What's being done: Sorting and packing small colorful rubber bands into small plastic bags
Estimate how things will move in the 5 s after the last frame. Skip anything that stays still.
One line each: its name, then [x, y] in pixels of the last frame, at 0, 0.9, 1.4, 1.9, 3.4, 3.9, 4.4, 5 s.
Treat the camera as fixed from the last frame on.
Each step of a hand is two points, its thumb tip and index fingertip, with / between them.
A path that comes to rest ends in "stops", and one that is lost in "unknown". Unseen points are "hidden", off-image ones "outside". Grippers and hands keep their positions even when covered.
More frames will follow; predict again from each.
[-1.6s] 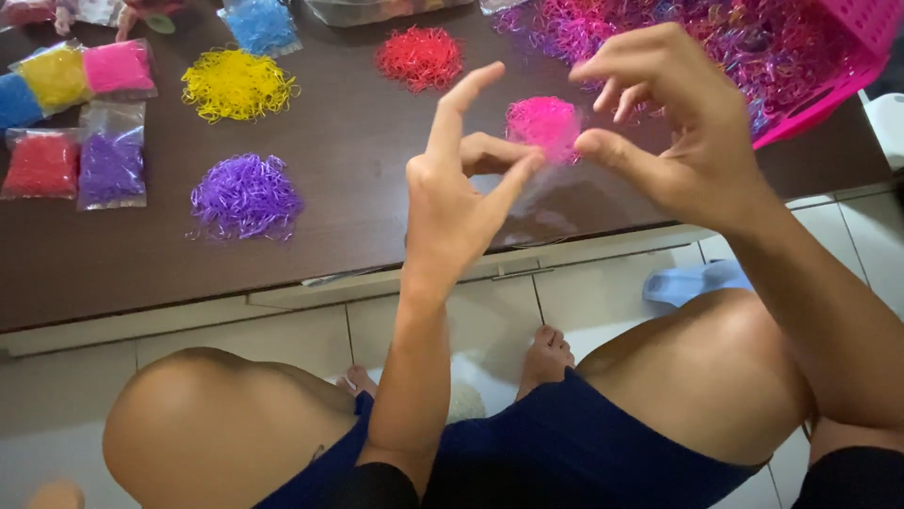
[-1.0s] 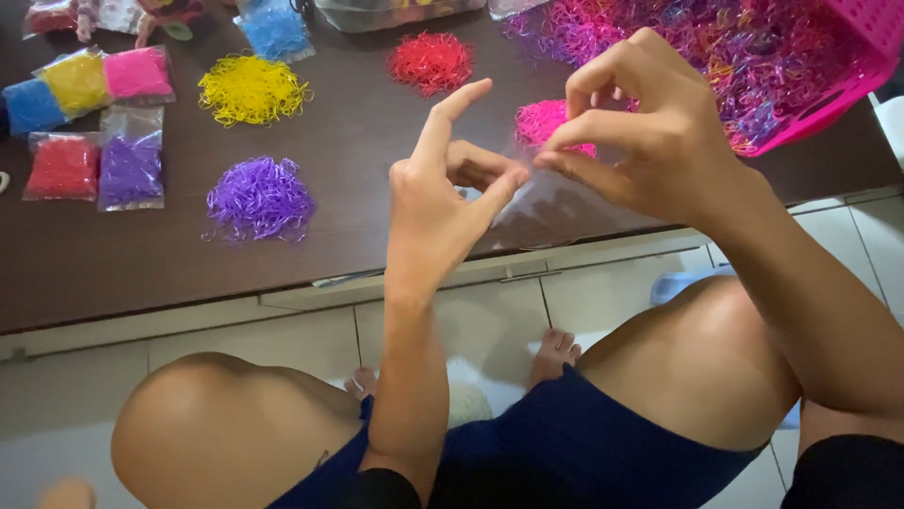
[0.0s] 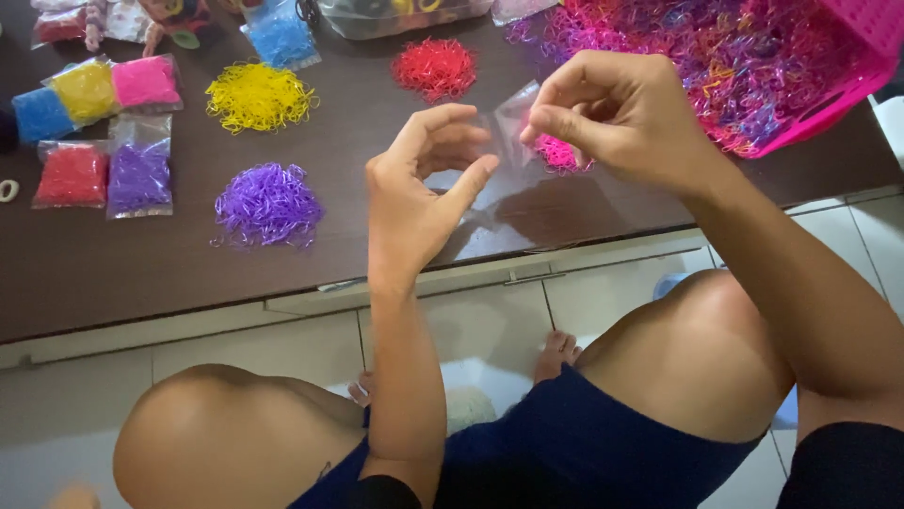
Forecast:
small clear plastic bag: [506, 130] [512, 120] [500, 113] [471, 123] [465, 144] [452, 161] [485, 126] [466, 147]
left hand: [493, 170]/[472, 115] [471, 141]/[447, 112] [475, 147]/[427, 92] [476, 143]/[401, 66] [463, 171]/[458, 130] [447, 186]/[459, 137] [443, 150]/[441, 99] [460, 171]/[459, 109]
right hand: [535, 124]/[540, 115] [566, 107]/[520, 127] [552, 102]/[501, 119] [564, 112]/[491, 98] [508, 174]/[506, 148] [457, 201]/[429, 182] [527, 147]/[499, 143] [498, 177]/[464, 170]

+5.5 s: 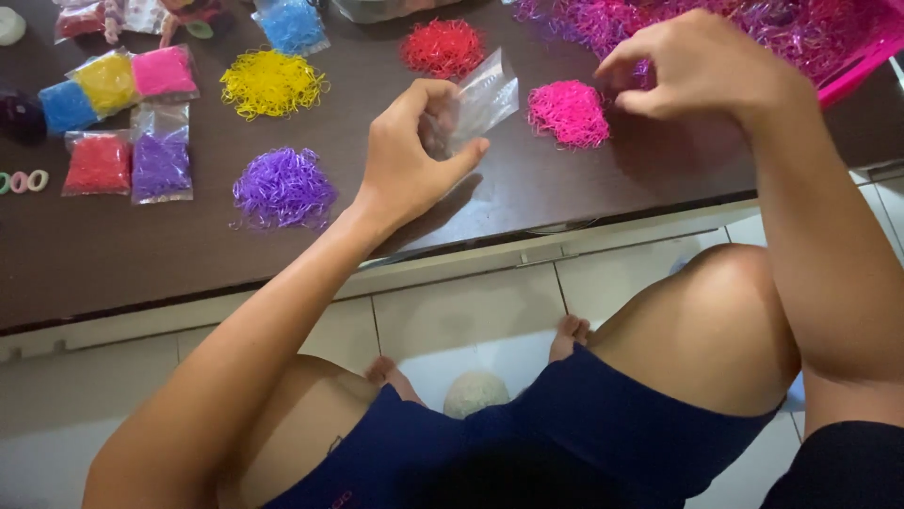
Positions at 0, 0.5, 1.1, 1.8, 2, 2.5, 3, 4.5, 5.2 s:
small clear plastic bag: [475, 105] [481, 113] [483, 119] [479, 120] [480, 122] [487, 130] [442, 94] [473, 113] [477, 123]
pinch of pink rubber bands: hidden hidden [601, 94] [605, 72] [580, 74] [512, 108] [425, 125] [434, 125] [433, 132]
pinch of pink rubber bands: hidden hidden hidden hidden hidden hidden hidden [590, 81] [512, 100]
left hand: [475, 148]/[458, 99] [481, 155]/[463, 108] [478, 157]/[461, 108] [477, 154]/[459, 113] [476, 155]/[458, 118] [480, 164]/[463, 124] [461, 138]/[444, 100] [478, 156]/[458, 105] [472, 158]/[454, 112]
right hand: [630, 98]/[604, 78] [611, 97]/[604, 85] [621, 97]/[607, 82] [616, 73]/[615, 64] [593, 78]/[588, 69] [525, 108]/[521, 108] [583, 47]/[540, 30] [607, 85]/[598, 70] [530, 94]/[528, 91]

